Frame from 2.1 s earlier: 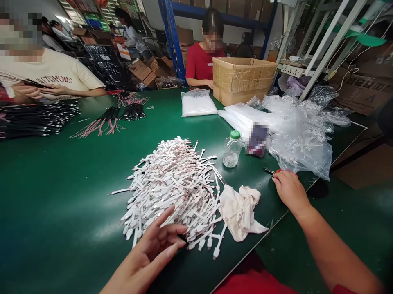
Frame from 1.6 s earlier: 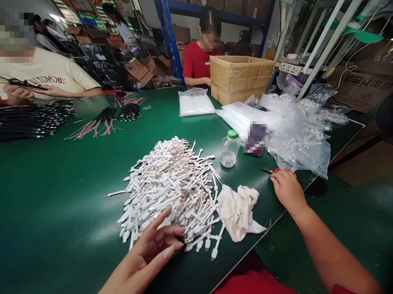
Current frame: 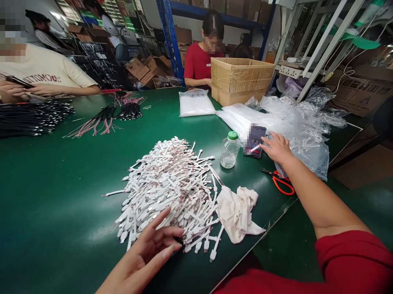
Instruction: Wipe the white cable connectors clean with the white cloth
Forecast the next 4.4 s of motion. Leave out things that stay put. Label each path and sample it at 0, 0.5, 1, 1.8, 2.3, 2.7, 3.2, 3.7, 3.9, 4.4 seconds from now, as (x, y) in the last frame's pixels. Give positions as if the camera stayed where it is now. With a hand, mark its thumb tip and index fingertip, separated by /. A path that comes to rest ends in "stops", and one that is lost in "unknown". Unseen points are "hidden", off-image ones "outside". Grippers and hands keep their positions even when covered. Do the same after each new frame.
short white connector cable: hidden hidden hidden hidden (187, 230) (178, 230) (166, 230) stops
left hand: (167, 238)/(166, 209) (167, 238)/(166, 209) (167, 237)/(166, 209) (169, 245)/(174, 214) (174, 246)/(182, 238) (178, 258)/(185, 229) (161, 241)/(163, 233) (159, 241)/(161, 224) (156, 240)/(158, 229) (156, 239)/(157, 231)
right hand: (261, 144)/(262, 138) (261, 144)/(262, 137) (267, 146)/(268, 138) (198, 234)/(197, 231) (192, 226)/(198, 224) (170, 265)/(184, 255) (179, 228)/(176, 218) (180, 225)/(177, 225) stops

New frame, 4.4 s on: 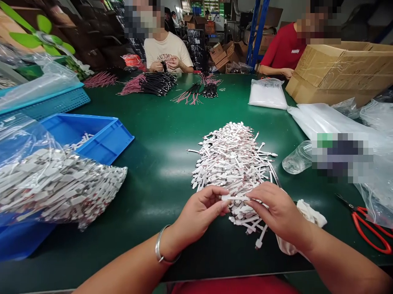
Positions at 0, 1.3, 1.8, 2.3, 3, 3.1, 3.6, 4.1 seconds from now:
short white connector cable: hidden hidden hidden hidden hidden (229, 193) (236, 192) (236, 199)
left hand: (232, 203)/(229, 196) (219, 182)/(217, 184) (221, 172)/(219, 176) (224, 181)/(221, 185) (215, 184)/(210, 188) (217, 184)/(213, 190) (224, 195)/(219, 187) (228, 204)/(229, 198)

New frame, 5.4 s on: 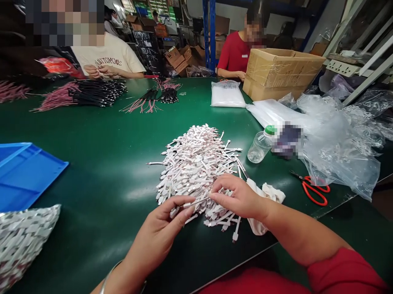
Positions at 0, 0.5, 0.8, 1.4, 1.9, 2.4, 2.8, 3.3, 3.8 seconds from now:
bunch of white cables: (174, 212) (170, 213) (171, 212) (175, 219) (174, 227) (185, 219) (177, 217) (172, 212) (172, 213)
short white connector cable: (196, 202) (197, 200) (198, 201) (187, 213) hidden hidden hidden hidden hidden
left hand: (194, 208)/(193, 199) (190, 206)/(189, 201) (191, 206)/(191, 200) (178, 194)/(181, 203) (183, 195)/(179, 207) (207, 221)/(207, 210) (190, 201)/(193, 200) (190, 200)/(189, 190) (192, 204)/(190, 196)
right hand: (211, 196)/(214, 200) (207, 202)/(207, 199) (208, 202)/(208, 200) (195, 230)/(204, 220) (200, 213)/(202, 215) (199, 225)/(198, 227) (203, 208)/(199, 202) (207, 202)/(203, 198) (208, 197)/(205, 194)

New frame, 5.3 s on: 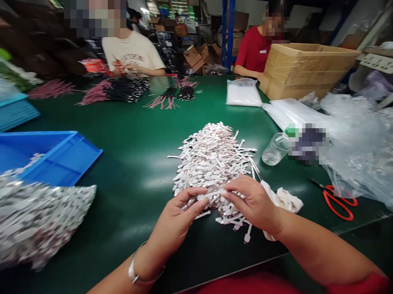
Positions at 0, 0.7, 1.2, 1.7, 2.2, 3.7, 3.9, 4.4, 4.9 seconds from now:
bunch of white cables: hidden hidden (184, 227) (168, 201) (176, 196) (178, 208) (180, 208) (183, 205) (186, 203)
left hand: (207, 198)/(206, 193) (205, 199)/(208, 194) (199, 192)/(198, 207) (172, 181)/(171, 190) (191, 195)/(192, 183) (181, 179)/(179, 193) (186, 181)/(184, 187) (192, 187)/(190, 191) (204, 203)/(204, 198)
right hand: (225, 195)/(222, 192) (225, 196)/(221, 194) (221, 202)/(224, 210) (206, 217)/(210, 219) (215, 205)/(224, 211) (216, 198)/(215, 202) (219, 199)/(218, 201) (221, 200)/(223, 203) unknown

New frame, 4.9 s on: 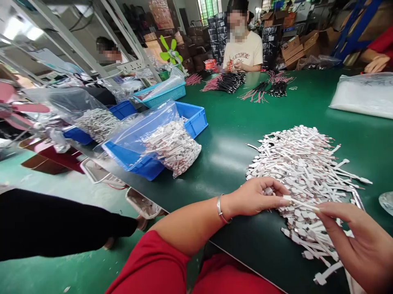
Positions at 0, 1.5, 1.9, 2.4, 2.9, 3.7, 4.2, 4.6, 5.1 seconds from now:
bunch of white cables: (269, 192) (266, 200) (275, 201) (269, 194) (270, 195) (266, 201) (265, 206) (265, 205) (268, 198)
short white connector cable: hidden hidden (292, 203) (299, 201) (298, 202) (271, 200) hidden hidden hidden
left hand: (293, 204)/(290, 200) (281, 182)/(278, 188) (300, 210)/(286, 207) (291, 196)/(281, 197) (294, 196)/(286, 199) (285, 184)/(277, 193) (293, 195)/(280, 192) (292, 196)/(284, 194) (297, 200)/(289, 194)

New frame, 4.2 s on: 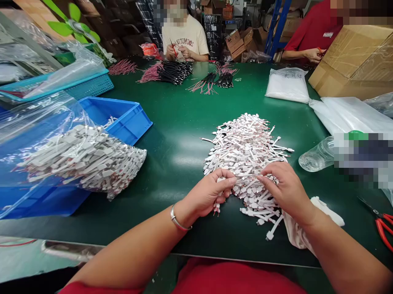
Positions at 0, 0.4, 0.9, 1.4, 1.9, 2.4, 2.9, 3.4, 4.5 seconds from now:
bunch of white cables: (218, 198) (219, 196) (220, 189) (223, 186) (220, 202) (220, 197) (222, 197) (221, 193) (224, 189)
short white connector cable: (247, 176) (246, 183) (244, 183) (245, 182) (243, 189) (229, 195) hidden hidden hidden
right hand: (258, 177)/(261, 177) (259, 184)/(260, 187) (256, 188)/(254, 185) (258, 186)/(255, 183) (253, 195)/(256, 207) (251, 194)/(247, 194) (253, 178)/(249, 179) (260, 181)/(255, 177) (247, 192)/(248, 192)

